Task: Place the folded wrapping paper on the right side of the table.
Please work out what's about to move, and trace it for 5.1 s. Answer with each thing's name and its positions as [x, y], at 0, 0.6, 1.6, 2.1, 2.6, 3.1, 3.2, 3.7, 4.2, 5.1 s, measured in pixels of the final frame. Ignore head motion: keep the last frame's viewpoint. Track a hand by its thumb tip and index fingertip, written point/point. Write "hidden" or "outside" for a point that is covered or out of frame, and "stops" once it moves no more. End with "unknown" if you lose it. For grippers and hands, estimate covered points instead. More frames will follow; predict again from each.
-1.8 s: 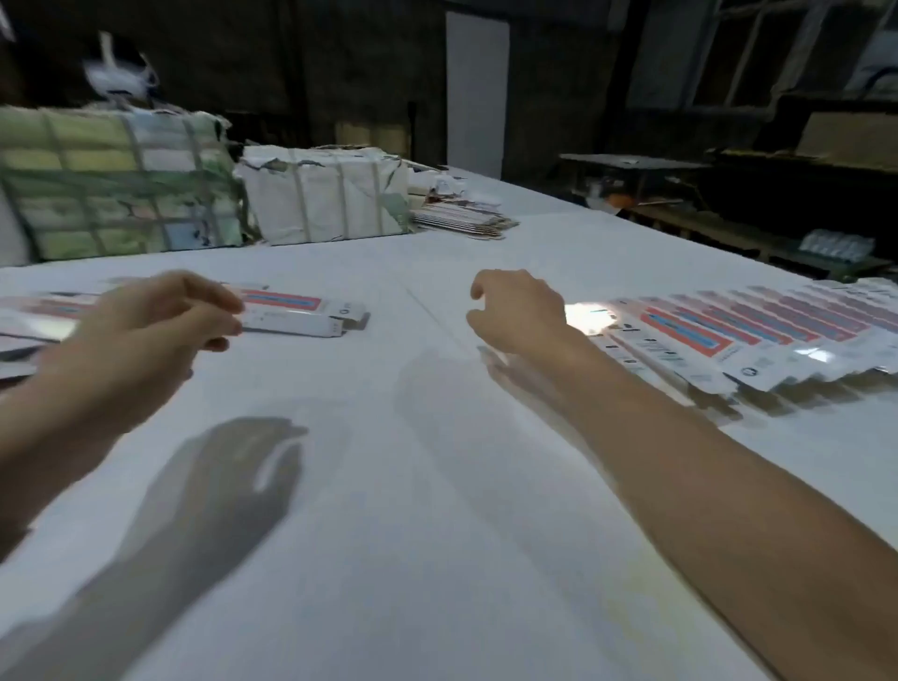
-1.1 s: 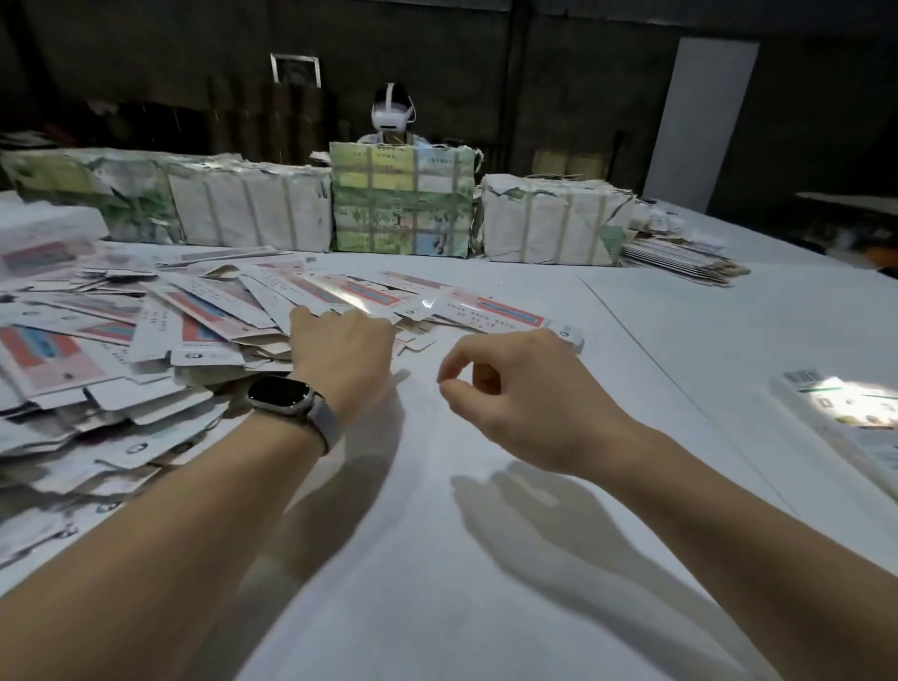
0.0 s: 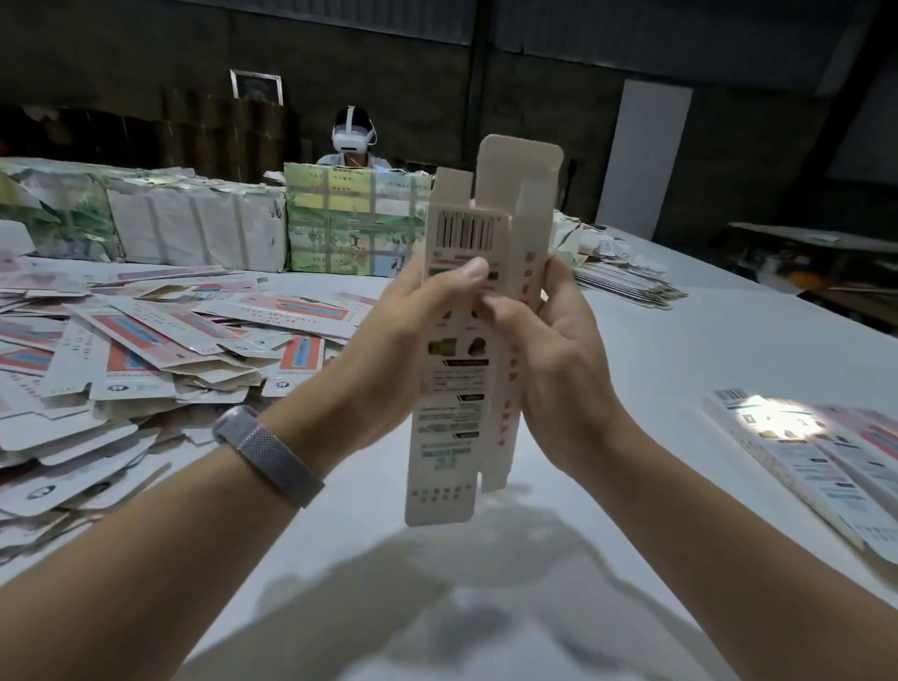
white and red toothbrush carton: [470, 344] [460, 406] [492, 423] [508, 433] [507, 449] [513, 451] [509, 452] [497, 445] [495, 442] [487, 440]
left hand: [479, 271]/[515, 252] [446, 255]/[538, 296] [482, 283]/[488, 256] [482, 281]/[499, 265] [503, 291]/[507, 263] [526, 309]/[519, 232] [526, 312]/[518, 229] [513, 303]/[520, 251] [516, 308]/[519, 240] [494, 281]/[496, 271]
right hand: [481, 301]/[481, 257] [487, 286]/[490, 233] [509, 277]/[513, 259] [516, 283]/[525, 272] [532, 267]/[516, 280] [535, 266]/[504, 266] [534, 264]/[503, 265] [542, 253]/[500, 270] [542, 251]/[505, 269] [513, 263]/[491, 262]

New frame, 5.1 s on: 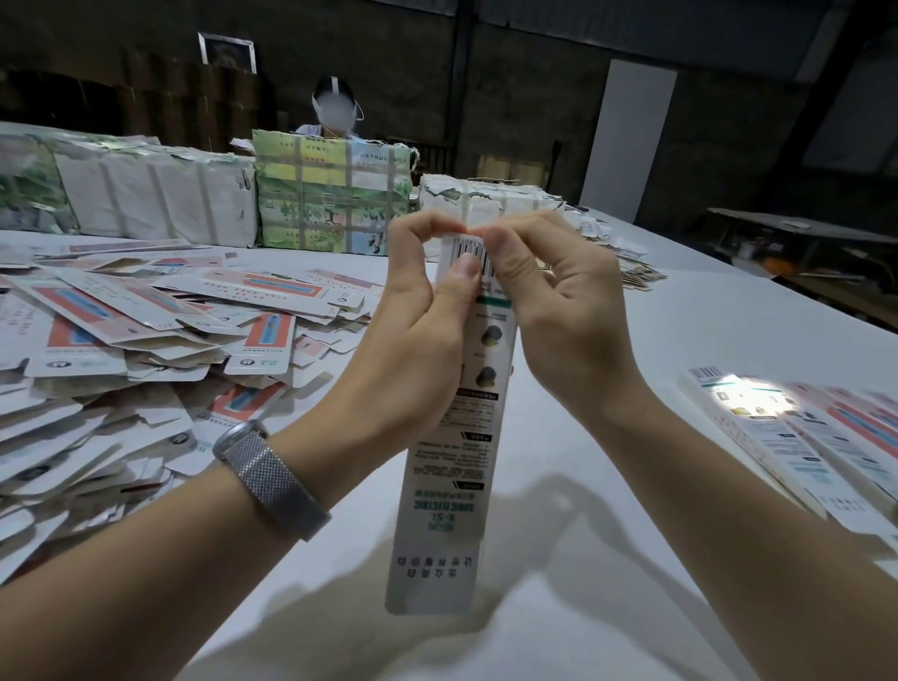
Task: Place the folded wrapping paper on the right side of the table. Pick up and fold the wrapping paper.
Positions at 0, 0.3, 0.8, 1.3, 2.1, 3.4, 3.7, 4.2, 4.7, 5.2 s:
white and red toothbrush carton: [457, 414] [498, 419] [641, 437] [764, 427] [748, 424] stops
white and red toothbrush carton: hidden hidden hidden hidden hidden [454, 335] [470, 360] [470, 361] [448, 394] [460, 400]
left hand: [468, 248]/[470, 237] [428, 206]/[448, 221] [478, 300]/[489, 298] [456, 329]/[488, 335] [322, 363]/[291, 353] [497, 141]/[472, 137] [450, 181]/[478, 196] [465, 198]/[557, 250] [443, 210]/[541, 294] [487, 211]/[534, 298]
right hand: [489, 230]/[466, 229] [437, 269]/[445, 212] [601, 375]/[598, 359] [653, 363]/[648, 339] [453, 388]/[443, 382] [479, 258]/[475, 258] [507, 236]/[482, 244] [496, 245]/[503, 173] [468, 244]/[482, 241] [489, 208]/[539, 245]

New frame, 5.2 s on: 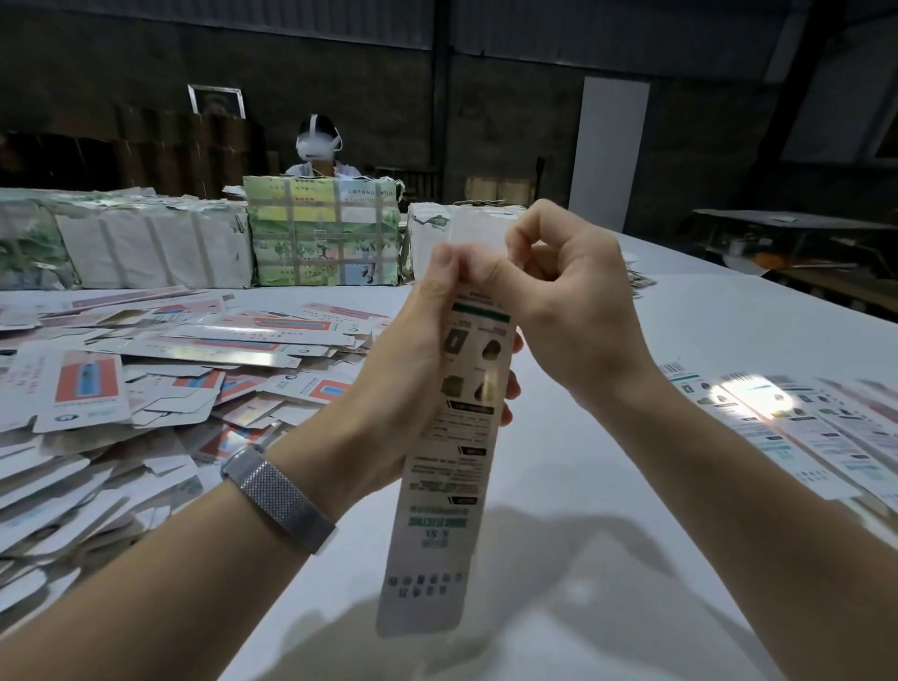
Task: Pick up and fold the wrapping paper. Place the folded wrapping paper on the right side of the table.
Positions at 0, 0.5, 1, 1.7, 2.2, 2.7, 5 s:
white and red toothbrush carton: [452, 428] [479, 397] [462, 397] [466, 419] [470, 430] [478, 433] [785, 427]
left hand: [461, 250]/[516, 322] [459, 249]/[443, 213] [453, 251]/[466, 250] [457, 253]/[459, 242] [473, 267]/[464, 238] [490, 282]/[479, 220] unknown
right hand: [463, 245]/[515, 274] [491, 232]/[508, 214] [493, 247]/[475, 259] [497, 262]/[478, 223] [494, 253]/[462, 249] [500, 254]/[468, 245] [680, 395]/[673, 387]

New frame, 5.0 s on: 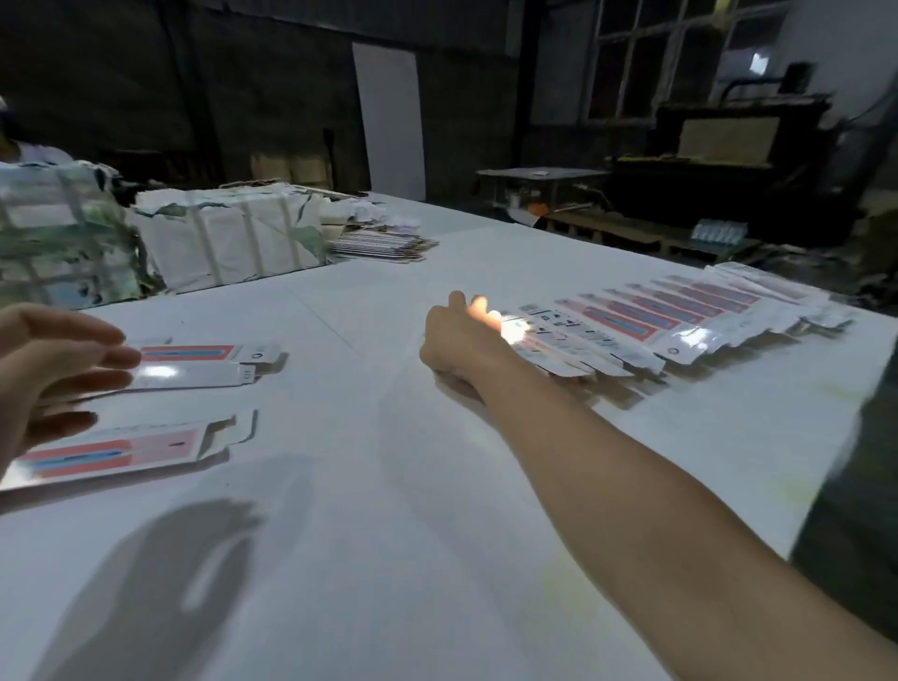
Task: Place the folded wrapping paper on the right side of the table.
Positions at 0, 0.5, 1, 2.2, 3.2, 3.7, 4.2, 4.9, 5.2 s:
white and red toothbrush carton: [502, 351] [400, 391] stops
white and red toothbrush carton: [105, 454] [105, 454] [206, 413] [237, 401] [267, 418] [276, 423] [293, 439] [288, 448] [278, 453]
right hand: [444, 343]/[440, 338] [303, 345]/[290, 330] [120, 424]/[102, 437] [65, 274]/[87, 213] [87, 253]/[52, 217] [80, 255]/[61, 237] [94, 250]/[79, 183] [127, 246]/[68, 247] [138, 237]/[77, 240]

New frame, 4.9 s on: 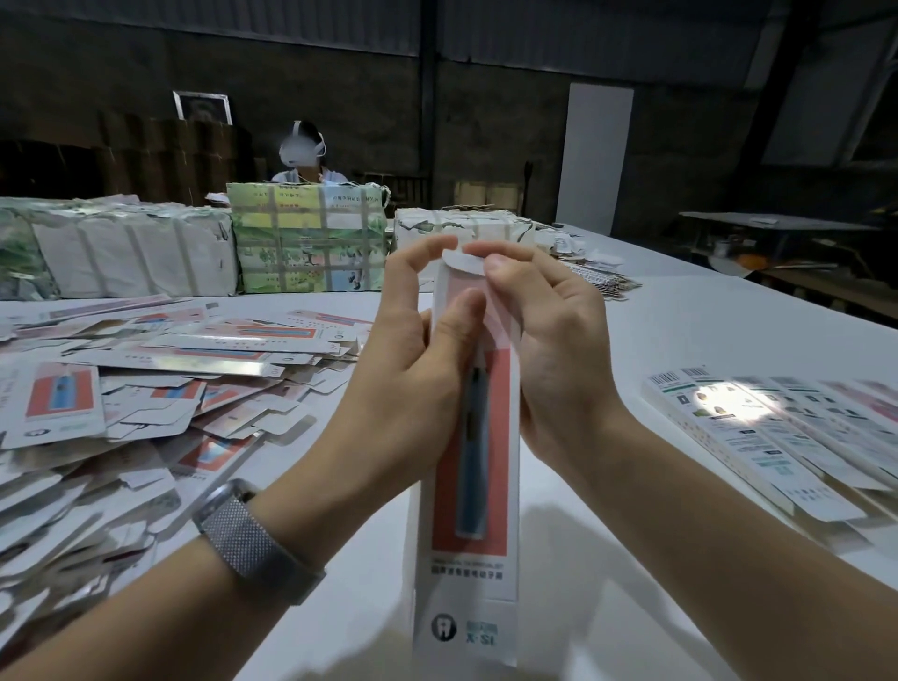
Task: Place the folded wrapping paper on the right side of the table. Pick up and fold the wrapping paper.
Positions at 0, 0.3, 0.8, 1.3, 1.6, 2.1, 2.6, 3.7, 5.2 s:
white and red toothbrush carton: [473, 449] [466, 452] [450, 453] [444, 459] [426, 464] [464, 483] [441, 466] [597, 437] [695, 437]
left hand: [476, 290]/[472, 240] [475, 297]/[470, 228] [453, 284]/[459, 252] [464, 297]/[466, 252] [459, 291]/[460, 267] [472, 314]/[469, 284] [436, 276]/[431, 272] [476, 313]/[493, 288] [295, 409]/[288, 399]
right hand: [486, 264]/[461, 261] [493, 258]/[461, 255] [484, 252]/[454, 261] [475, 259]/[462, 282] [471, 270]/[466, 300] [464, 282]/[481, 304] [465, 276]/[443, 275] [511, 344]/[510, 326] [439, 393]/[421, 384]

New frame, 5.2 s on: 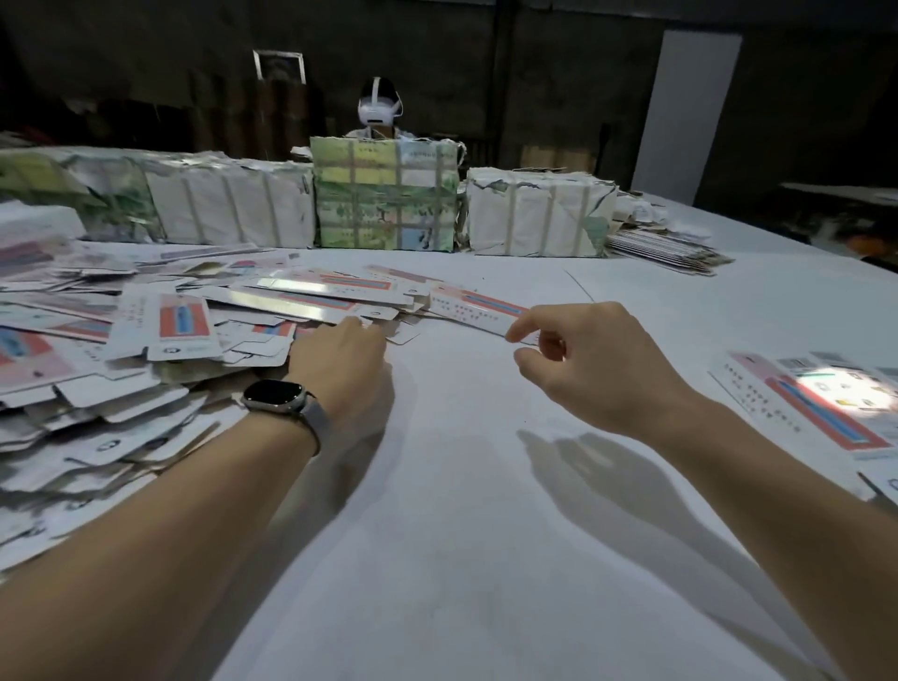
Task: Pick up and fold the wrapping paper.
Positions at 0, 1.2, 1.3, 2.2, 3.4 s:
white and red toothbrush carton: hidden [549, 296] [552, 317] [520, 366] [527, 349]
left hand: [375, 354]/[367, 345] [529, 119]/[557, 127] [564, 171]/[627, 167] [557, 209]/[550, 175] [532, 205]/[547, 156]
right hand: [521, 348]/[503, 338] [554, 227]/[572, 142] [583, 205]/[594, 138] [586, 228]/[564, 148] [540, 217]/[546, 216]

